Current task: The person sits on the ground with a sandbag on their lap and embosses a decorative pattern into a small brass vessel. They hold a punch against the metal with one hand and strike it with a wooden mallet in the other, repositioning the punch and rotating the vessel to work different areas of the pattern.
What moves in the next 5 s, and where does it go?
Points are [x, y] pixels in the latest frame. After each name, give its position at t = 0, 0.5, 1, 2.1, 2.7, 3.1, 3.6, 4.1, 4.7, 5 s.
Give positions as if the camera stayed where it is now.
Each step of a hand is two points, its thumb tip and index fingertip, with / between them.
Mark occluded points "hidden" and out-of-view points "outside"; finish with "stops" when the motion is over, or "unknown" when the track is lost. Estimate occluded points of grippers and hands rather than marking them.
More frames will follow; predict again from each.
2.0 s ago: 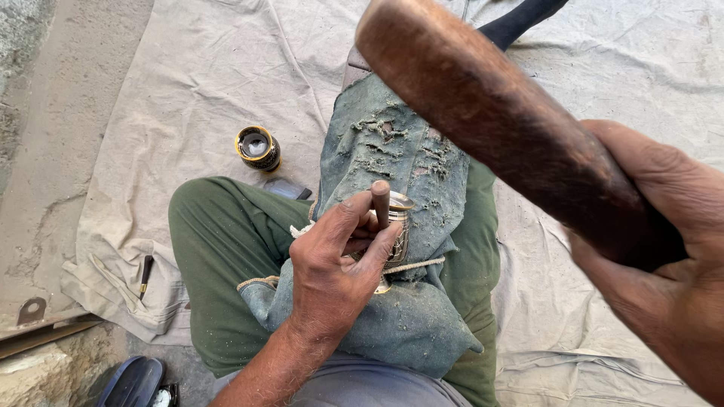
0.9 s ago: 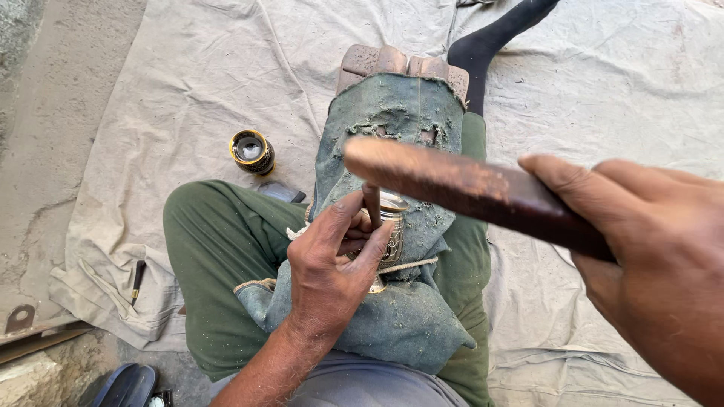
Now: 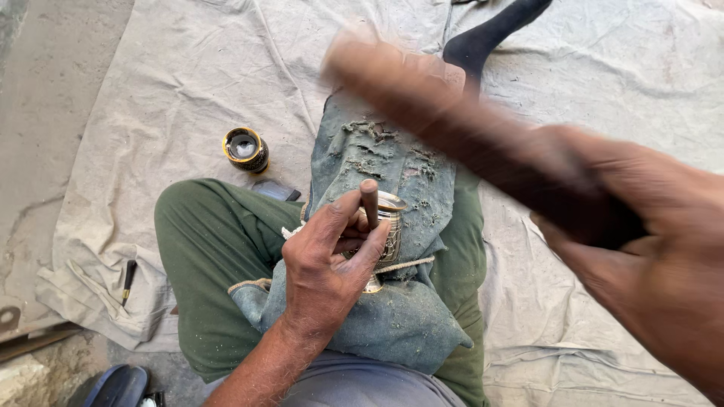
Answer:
dark wooden mallet: [481, 141] [497, 166] [644, 156] [486, 169] [432, 236] [496, 259] [481, 265] [639, 250] [590, 173] [604, 163]
rusty metal punch: [370, 205] [374, 207] [363, 216] [337, 220] [346, 146] [359, 130] [372, 129] [401, 206] stops
engraved shiny brass vessel: [379, 240] [379, 240] [379, 240] [379, 240] [371, 240] [368, 235] [361, 234] [363, 239] stops
left hand: [387, 228]/[369, 184] [388, 229]/[369, 189] [386, 232]/[365, 197] [368, 226]/[348, 208] [365, 149]/[352, 143] [384, 135]/[367, 126] [396, 139]/[384, 131] [405, 238]/[405, 186] [403, 234]/[402, 182] [403, 230]/[394, 185]
right hand: [541, 228]/[540, 146] [553, 226]/[546, 158] [551, 211]/[593, 129] [529, 239]/[535, 182] [397, 271]/[407, 235] [427, 313]/[449, 266] [429, 317]/[444, 267] [559, 296]/[583, 229] [626, 247]/[626, 207] [631, 239]/[616, 201]

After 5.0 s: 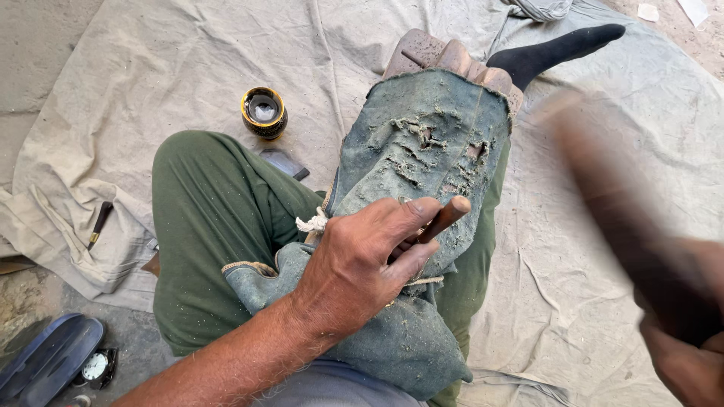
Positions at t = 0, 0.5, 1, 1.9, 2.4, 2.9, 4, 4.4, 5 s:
dark wooden mallet: [628, 224] [561, 237] [570, 179] [553, 219] [695, 130] [555, 185] [543, 211] outside outside
rusty metal punch: [439, 224] [429, 217] [422, 214] [419, 215] [417, 209] [412, 214] [410, 215] [398, 219] [404, 218]
left hand: [432, 250]/[437, 202] [431, 245]/[429, 195] [425, 244]/[421, 195] [426, 242]/[417, 193] [422, 242]/[416, 189] [420, 240]/[412, 194] [417, 241]/[411, 196] [414, 242]/[399, 204] [417, 244]/[404, 218]
right hand: [633, 303]/[630, 264] [635, 296]/[629, 238] [621, 264]/[630, 208] [635, 266]/[627, 221] [619, 248]/[635, 218] [621, 262]/[632, 204] [627, 261]/[635, 206] [630, 255]/[661, 208] [594, 261]/[620, 205]

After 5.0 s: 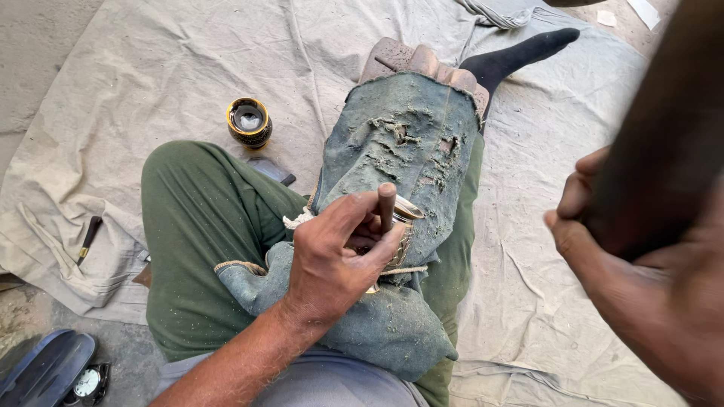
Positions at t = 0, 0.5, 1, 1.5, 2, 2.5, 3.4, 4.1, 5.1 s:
dark wooden mallet: [667, 130] [446, 221] [426, 217] [451, 235] [591, 337] [597, 378] [670, 385] [574, 311] [681, 329]
rusty metal punch: [386, 209] [366, 240] [352, 226] [362, 211] [445, 242] [453, 266] [457, 258] [453, 244] [454, 234]
engraved shiny brass vessel: [387, 242] [383, 241] [377, 239] [372, 238] [355, 245] stops
left hand: [399, 233]/[385, 209] [361, 259]/[364, 221] [355, 251]/[356, 214] [355, 239]/[369, 206] [420, 270]/[470, 232] [417, 280]/[477, 259] [419, 278]/[479, 250] [425, 269]/[476, 231] [427, 262]/[469, 218]
right hand: [556, 234]/[574, 182] [425, 287]/[423, 238] [410, 299]/[415, 251] [431, 312]/[441, 272] [504, 384]/[532, 354] [547, 394]/[587, 368] [566, 375]/[597, 364] [575, 357]/[599, 325] [586, 322]/[614, 297]

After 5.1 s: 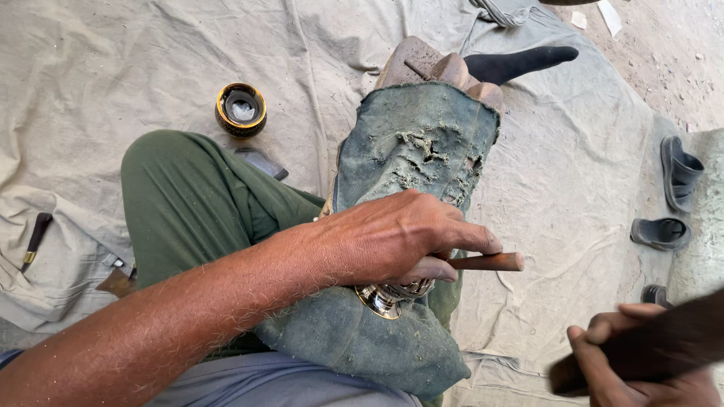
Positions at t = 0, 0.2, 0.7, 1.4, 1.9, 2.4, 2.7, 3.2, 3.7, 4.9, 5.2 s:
dark wooden mallet: [656, 345] [656, 342] [632, 293] [679, 295] [690, 322] [595, 291] [601, 287] [667, 357] [556, 290] [467, 244] [512, 259]
rusty metal punch: [481, 262] [482, 260] [478, 255] [474, 251] [473, 248] [473, 251] [470, 256] [470, 251] [472, 263] [389, 248] [385, 229]
engraved shiny brass vessel: [396, 285] [396, 285] [396, 285] [396, 285] [396, 285] [396, 285] [396, 285] [396, 285] [396, 285] [406, 265] [406, 269]
left hand: [450, 287]/[497, 249] [451, 286]/[501, 243] [451, 283]/[497, 239] [453, 281]/[496, 229] [453, 275]/[490, 228] [449, 276]/[490, 229] [453, 281]/[494, 233] [446, 282]/[490, 233] [452, 282]/[496, 248] [372, 262]/[400, 234] [381, 259]/[390, 223]
right hand: [573, 333]/[601, 312] [576, 336]/[602, 324] [582, 333]/[601, 315] [604, 320]/[628, 290] [610, 321]/[635, 302] [608, 332]/[611, 294] [602, 331]/[618, 302] [597, 330]/[625, 321] [569, 337]/[587, 314] [444, 310]/[444, 257] [466, 310]/[473, 284]

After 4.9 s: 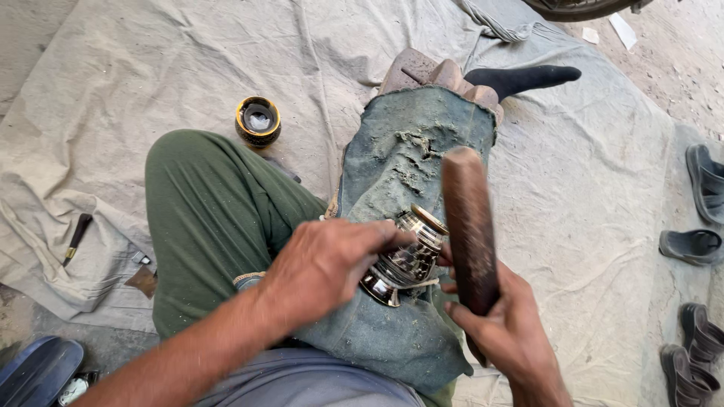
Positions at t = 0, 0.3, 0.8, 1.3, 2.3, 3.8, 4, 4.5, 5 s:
dark wooden mallet: [471, 243] [518, 258] [646, 236] [607, 204] [594, 179] [692, 114] [534, 186] [677, 95] [522, 191]
rusty metal punch: [390, 241] [386, 223] [421, 217] [431, 216] [431, 214] [424, 207] stops
left hand: [374, 255]/[400, 227] [383, 252]/[391, 218] [424, 249]/[431, 196] [436, 253]/[436, 191] [434, 251]/[436, 192] [429, 241]/[422, 188] [429, 241]/[421, 189] [427, 241]/[418, 189] [425, 239]/[415, 192]
right hand: [448, 308]/[448, 256] [471, 309]/[479, 284] [565, 321]/[593, 268] [647, 278]/[658, 224] [625, 249]/[640, 200] [619, 220]/[629, 177] [623, 235]/[616, 180] [604, 215]/[626, 185] [614, 236]/[604, 191]

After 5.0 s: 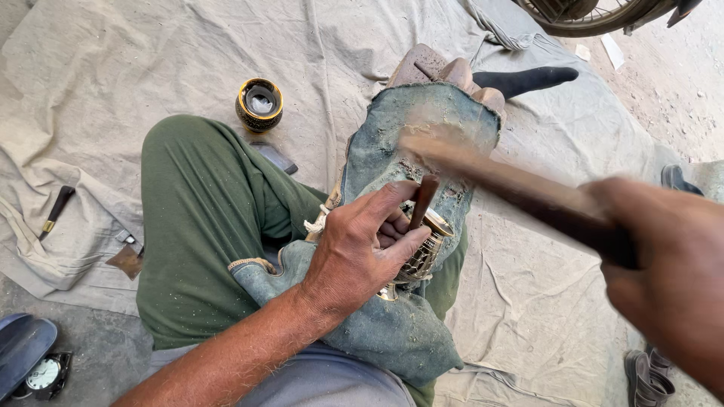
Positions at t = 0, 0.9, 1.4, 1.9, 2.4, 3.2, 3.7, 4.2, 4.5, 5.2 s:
dark wooden mallet: [520, 194] [629, 136] [556, 209] [521, 326] [586, 336] [597, 335] [566, 294] [552, 272] [549, 263] [670, 325]
rusty metal punch: [422, 202] [418, 204] [413, 209] [474, 249] [487, 273] [486, 271] [482, 262] [481, 255] [480, 253] [482, 246]
left hand: [425, 234]/[419, 187] [425, 233]/[415, 192] [422, 229]/[415, 184] [458, 272]/[501, 239] [453, 280]/[490, 268] [454, 279]/[496, 267] [451, 280]/[496, 254] [456, 275]/[492, 244] [460, 273]/[493, 243] [460, 268]/[492, 233]
right hand: [605, 243]/[599, 199] [607, 228]/[626, 194] [617, 280]/[635, 229] [481, 342]/[500, 314] [529, 367]/[548, 358] [545, 359]/[569, 343] [544, 336]/[573, 317] [551, 319]/[576, 294] [548, 311]/[576, 284] [582, 329]/[608, 312]

